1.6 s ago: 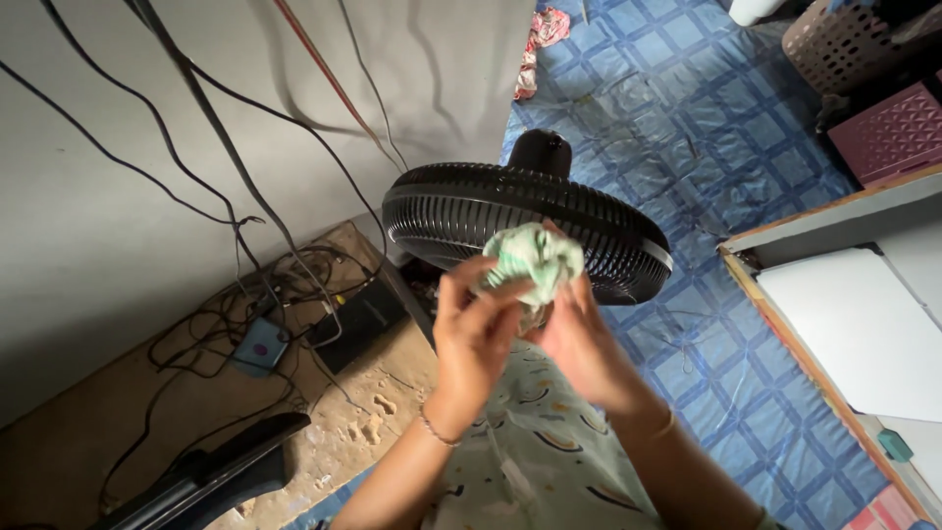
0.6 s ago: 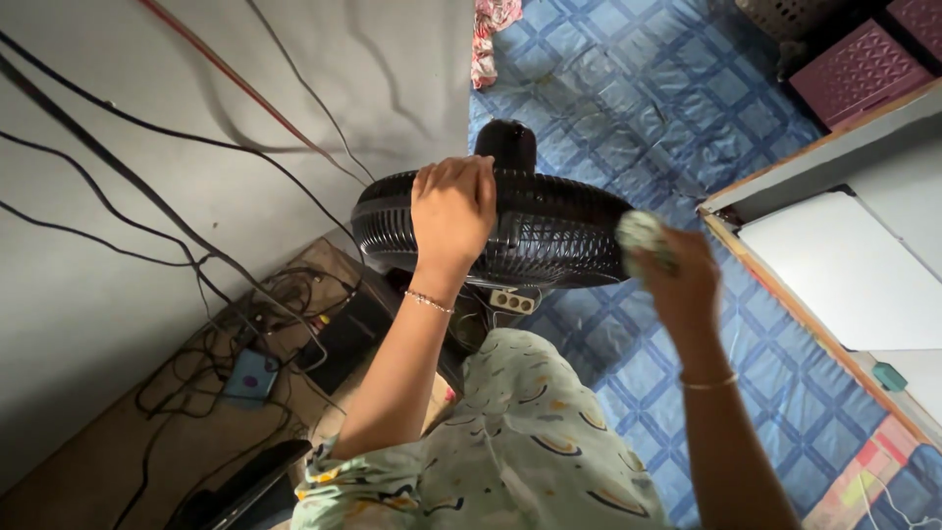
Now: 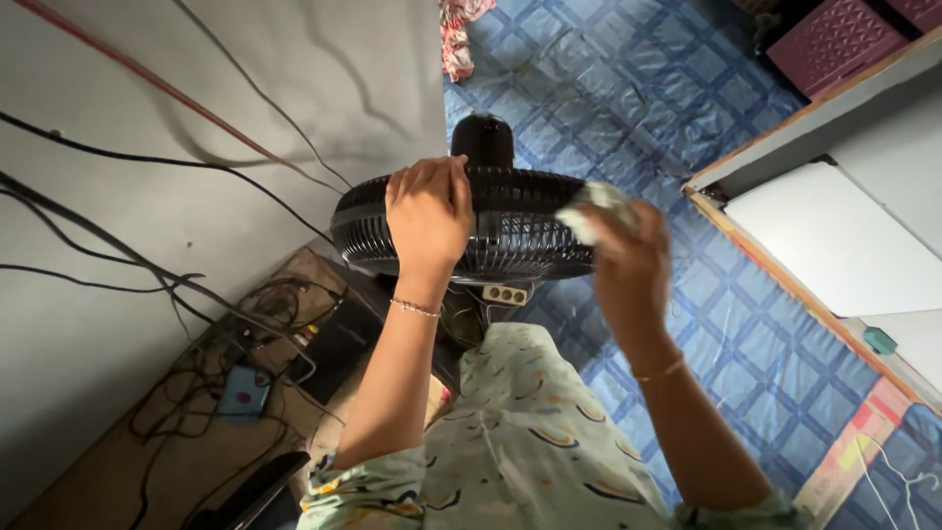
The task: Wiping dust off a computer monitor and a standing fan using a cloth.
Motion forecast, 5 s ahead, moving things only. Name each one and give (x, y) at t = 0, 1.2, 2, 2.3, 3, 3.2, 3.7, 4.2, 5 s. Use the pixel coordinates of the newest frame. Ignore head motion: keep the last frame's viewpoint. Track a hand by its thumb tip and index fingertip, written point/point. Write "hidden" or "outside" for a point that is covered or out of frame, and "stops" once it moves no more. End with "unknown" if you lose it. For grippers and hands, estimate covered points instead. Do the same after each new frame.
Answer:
light green cloth: (601, 212) (657, 204) (610, 208) (640, 229) (651, 238) (659, 246) (647, 253) (607, 222) (637, 222)
left hand: (457, 165)/(460, 161) (482, 169)/(487, 169) stops
right hand: (608, 236)/(586, 212) (648, 232)/(636, 191) (614, 244)/(596, 205) (632, 258)/(626, 223) (646, 264)/(638, 228) (655, 269)/(649, 242) (643, 282)/(633, 249) (606, 259)/(587, 218) (625, 257)/(625, 219)

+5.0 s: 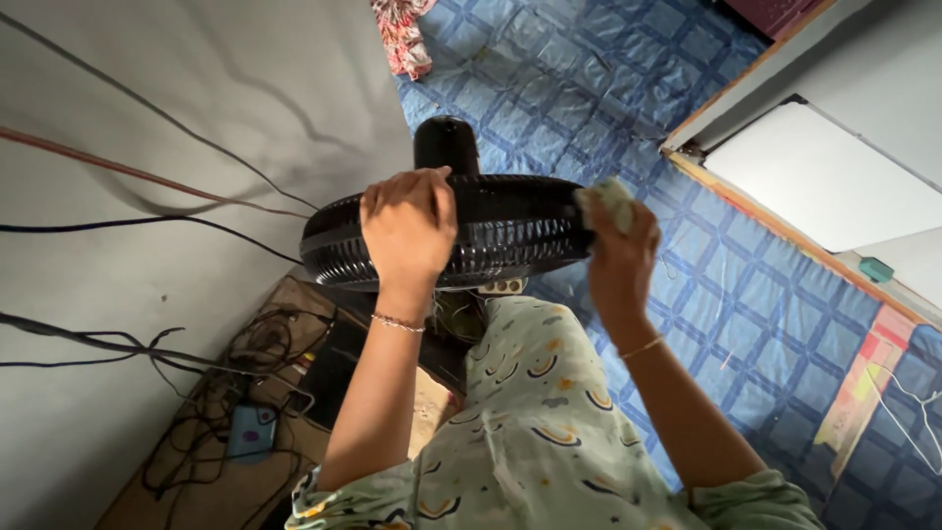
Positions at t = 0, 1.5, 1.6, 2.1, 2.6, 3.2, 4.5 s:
light green cloth: (606, 205) (613, 218) (621, 235) (554, 211) (630, 232) (617, 235) (567, 216)
left hand: (438, 179)/(444, 176) (432, 183)/(439, 180) (430, 182)/(438, 182) (430, 183)/(436, 182) (429, 185)/(434, 181) (429, 187)/(432, 188) (422, 188)/(428, 188)
right hand: (601, 241)/(593, 203) (609, 253)/(596, 214) (619, 265)/(608, 231) (565, 248)/(533, 212) (633, 256)/(615, 227) (621, 259)/(606, 232) (566, 251)/(543, 217)

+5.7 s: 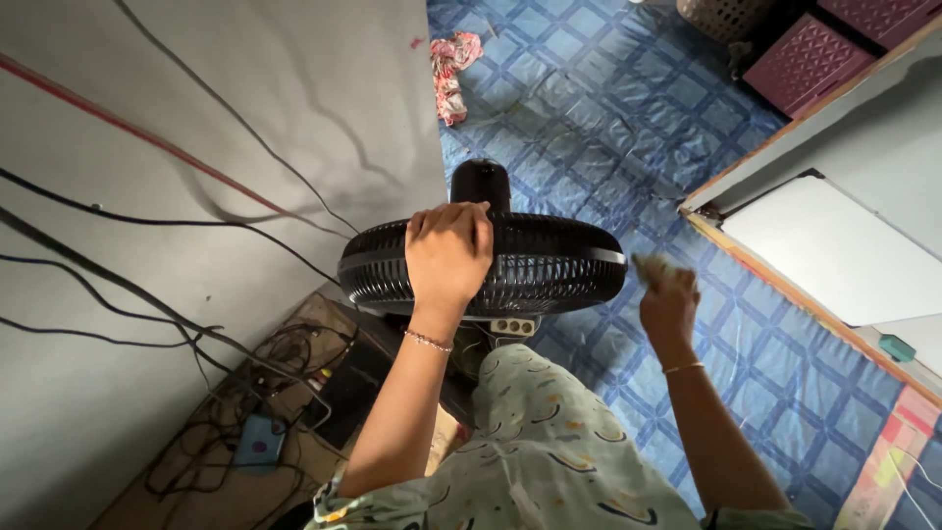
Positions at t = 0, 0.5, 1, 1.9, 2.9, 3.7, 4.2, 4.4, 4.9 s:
light green cloth: (651, 269) (642, 261) (580, 242) (589, 248) (640, 288) (644, 282) (626, 264) (644, 293) (584, 229)
right hand: (654, 289)/(648, 263) (635, 293)/(627, 256) (589, 285)/(557, 246) (590, 284)/(573, 244) (640, 306)/(635, 281) (648, 304)/(634, 281) (617, 300)/(619, 258) (646, 316)/(638, 287) (596, 262)/(564, 232)

